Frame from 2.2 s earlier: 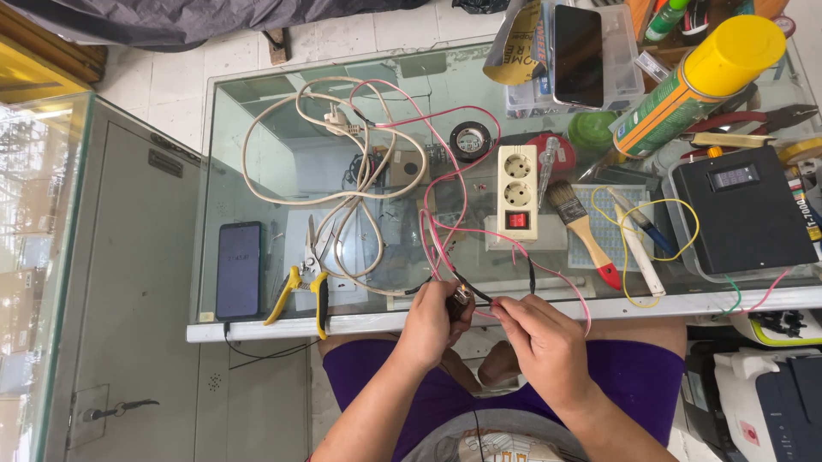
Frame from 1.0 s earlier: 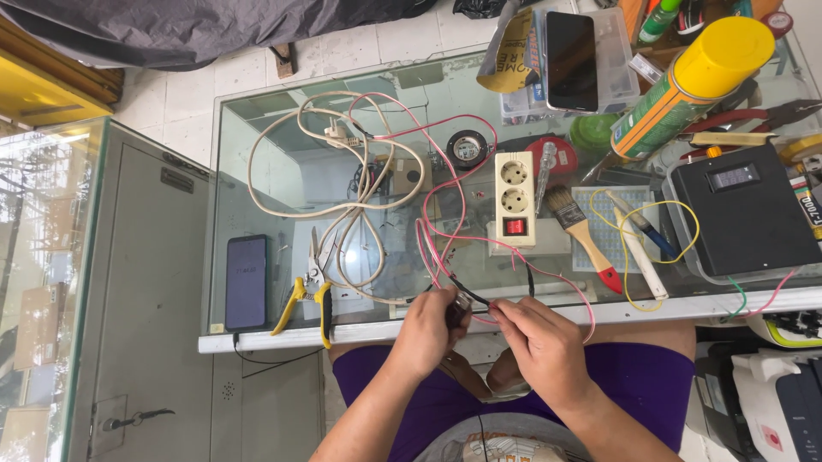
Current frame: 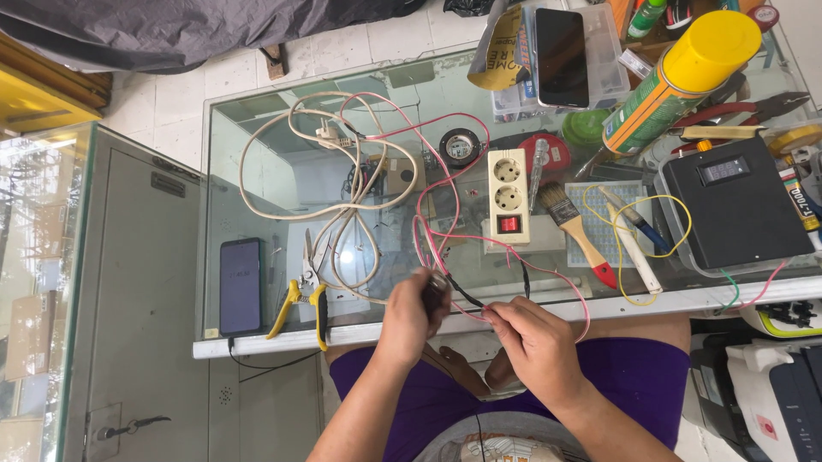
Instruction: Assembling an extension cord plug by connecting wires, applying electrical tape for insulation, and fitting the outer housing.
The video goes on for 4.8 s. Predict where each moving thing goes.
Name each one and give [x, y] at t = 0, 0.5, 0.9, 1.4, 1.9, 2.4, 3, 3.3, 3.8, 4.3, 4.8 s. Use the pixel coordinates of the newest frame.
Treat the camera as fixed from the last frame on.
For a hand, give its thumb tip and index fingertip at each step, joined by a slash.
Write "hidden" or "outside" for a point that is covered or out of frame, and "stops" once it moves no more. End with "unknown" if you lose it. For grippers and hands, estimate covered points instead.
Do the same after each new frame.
dark lighter: [434, 293] [420, 271] [455, 318] [461, 309] [448, 295] [411, 292] [418, 308] [421, 310] [420, 307] [411, 302] [403, 296]
pink wire with black sleeves: [456, 285] [474, 278] [474, 280] [469, 286] [473, 291] [479, 297] [474, 297] [454, 305] [459, 311] [466, 307] [464, 315]
left hand: [426, 270]/[443, 298] [432, 279]/[444, 269] [465, 299]/[456, 334] [455, 296]/[449, 321] [443, 281]/[448, 306] [430, 287]/[433, 293] [429, 315]/[430, 308] [428, 318]/[431, 313] [431, 318]/[426, 321] [427, 311]/[423, 323] [426, 310]/[422, 320]
right hand: [491, 315]/[489, 311] [490, 323]/[466, 341] [493, 319]/[483, 348] [484, 322]/[482, 352] [484, 323]/[484, 355] [495, 327]/[495, 363] [485, 312]/[477, 266] [462, 300]/[456, 306] [457, 319]/[452, 306] [467, 315]/[458, 318] [480, 309]/[461, 346]

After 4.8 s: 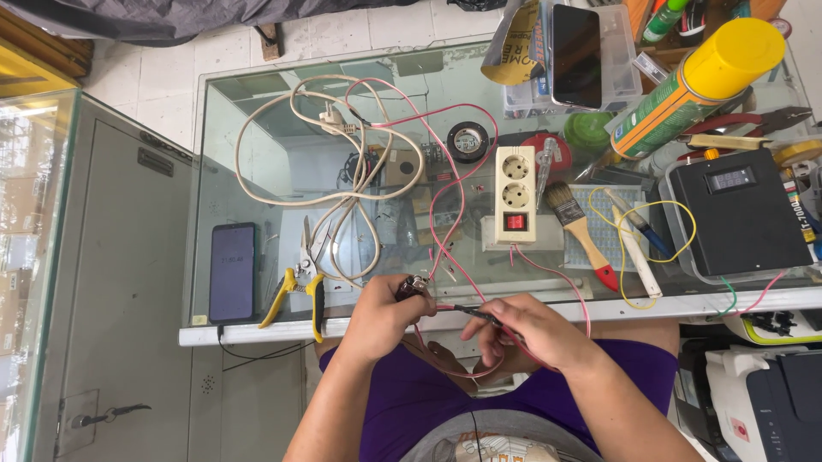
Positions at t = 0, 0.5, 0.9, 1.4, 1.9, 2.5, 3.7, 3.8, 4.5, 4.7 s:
dark lighter: [411, 289] [416, 291] [417, 292] [416, 299] [419, 332] [414, 351] [304, 173] stops
pink wire with black sleeves: [470, 311] [475, 314] [469, 313] [461, 329] [463, 343] [441, 366] [485, 345] [469, 325] [420, 228] [420, 228]
left hand: [431, 305]/[426, 314] [434, 310]/[431, 318] [434, 312]/[432, 319] [439, 317]/[436, 322] [436, 341]/[417, 355] [435, 354]/[425, 366] [345, 191]/[335, 175] [375, 229]/[374, 215] [394, 284]/[381, 248] [396, 288]/[393, 262]
right hand: [487, 305]/[465, 343] [513, 299]/[473, 357] [487, 324]/[501, 360] [461, 329]/[466, 356] [460, 352]/[450, 363] [482, 366]/[462, 363] [507, 315]/[508, 306] [501, 289]/[502, 282] [390, 144]/[368, 121] [381, 135]/[385, 132]

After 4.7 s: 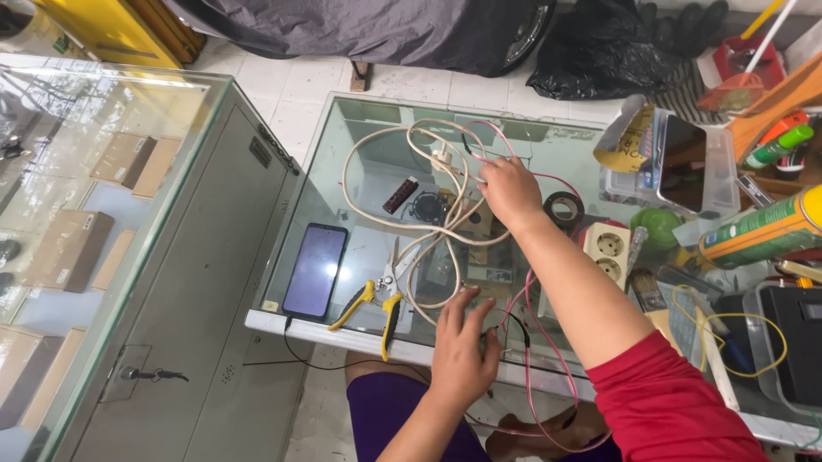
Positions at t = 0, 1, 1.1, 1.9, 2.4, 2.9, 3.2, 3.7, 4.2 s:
white power cord with plug: [442, 157] [583, 234] [606, 252] [610, 307] [598, 303] [594, 312] [586, 304] [576, 323] [572, 327]
left hand: [488, 328]/[493, 303] [530, 249]/[531, 237] [577, 278]/[564, 230] [617, 337]/[611, 272] [600, 329]/[595, 293] [599, 336]/[592, 301] [591, 331]/[581, 297] [599, 338]/[590, 306] [595, 340]/[582, 314]
right hand: [482, 185]/[486, 183] [599, 270]/[585, 263] [614, 301]/[603, 292] [630, 375]/[626, 369] [635, 364]/[629, 351] [640, 367]/[627, 356] [622, 363]/[615, 358] [625, 354]/[627, 348] [620, 353]/[627, 356]

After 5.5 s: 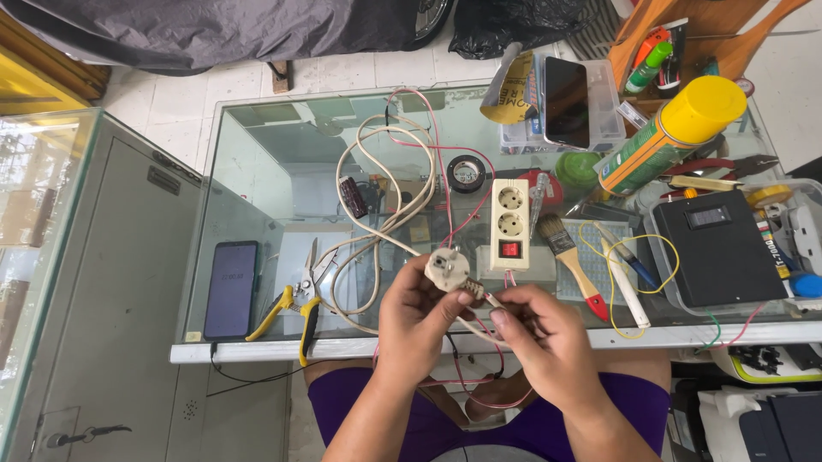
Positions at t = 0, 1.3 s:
white power cord with plug: [448, 269] [533, 251]
left hand: [466, 294]/[451, 262] [467, 370]/[483, 347]
right hand: [497, 316]/[494, 309] [521, 270]/[541, 230]

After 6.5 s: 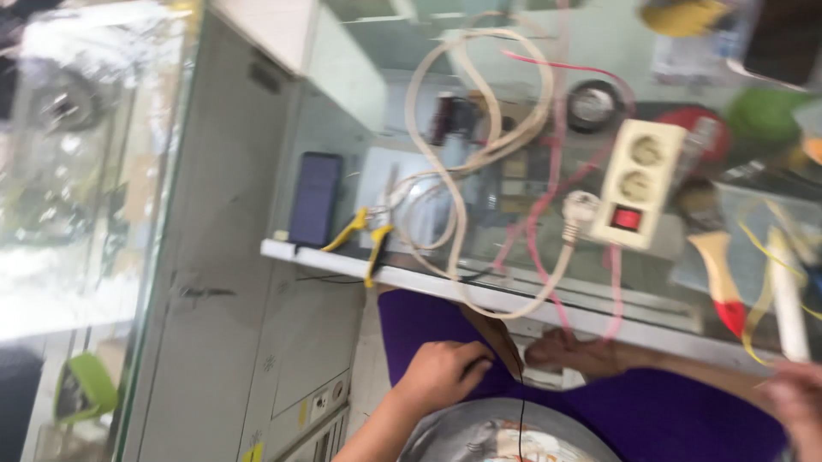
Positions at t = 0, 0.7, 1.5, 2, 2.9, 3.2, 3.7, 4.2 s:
yellow-handled snips: [374, 219] [374, 219] [374, 219] [374, 219] [303, 274] [307, 271] [283, 261] [298, 243]
left hand: [486, 367]/[487, 361] [393, 318]/[394, 308] [344, 310]/[294, 279] [341, 298]/[284, 270] [311, 307]/[287, 290] [329, 304]/[279, 289] [307, 291]/[264, 282] [330, 276]/[265, 265]
right hand: [748, 391]/[747, 369] [537, 369]/[529, 351] [565, 352]/[558, 353] [563, 338]/[562, 348] [546, 328]/[542, 324] [549, 293]/[551, 290] [536, 294]/[552, 301] [533, 308]/[537, 308]

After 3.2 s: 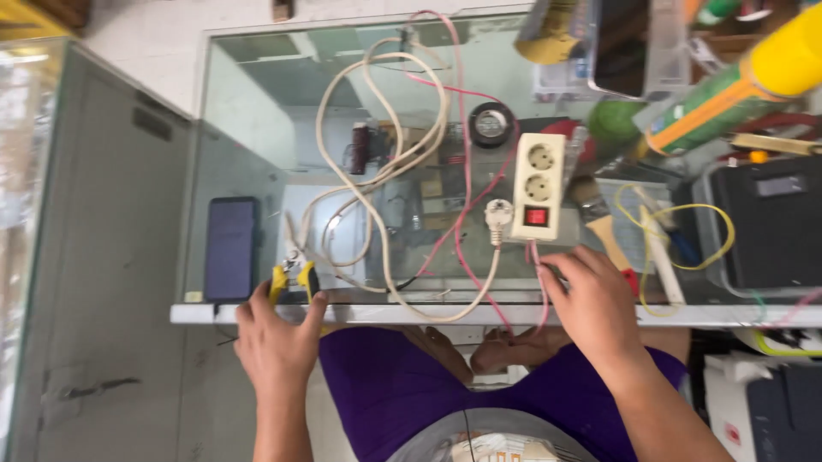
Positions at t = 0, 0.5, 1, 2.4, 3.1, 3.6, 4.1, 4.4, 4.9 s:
yellow-handled snips: [294, 263] [268, 254] [282, 235] stops
left hand: [320, 296]/[265, 284] [297, 284]/[249, 277] [318, 267]/[249, 259] [383, 172]/[382, 166] [411, 246]/[412, 237] [433, 290]/[432, 283] [519, 312]/[518, 310] [492, 293]/[497, 282] [484, 261]/[485, 255]
right hand: [541, 269]/[543, 265] [527, 271]/[542, 277] [526, 284]/[530, 284] [566, 287]/[559, 275] [558, 284]/[557, 273] [563, 288]/[562, 278] [530, 314]/[527, 304] [551, 289]/[547, 279] [520, 258]/[515, 249]

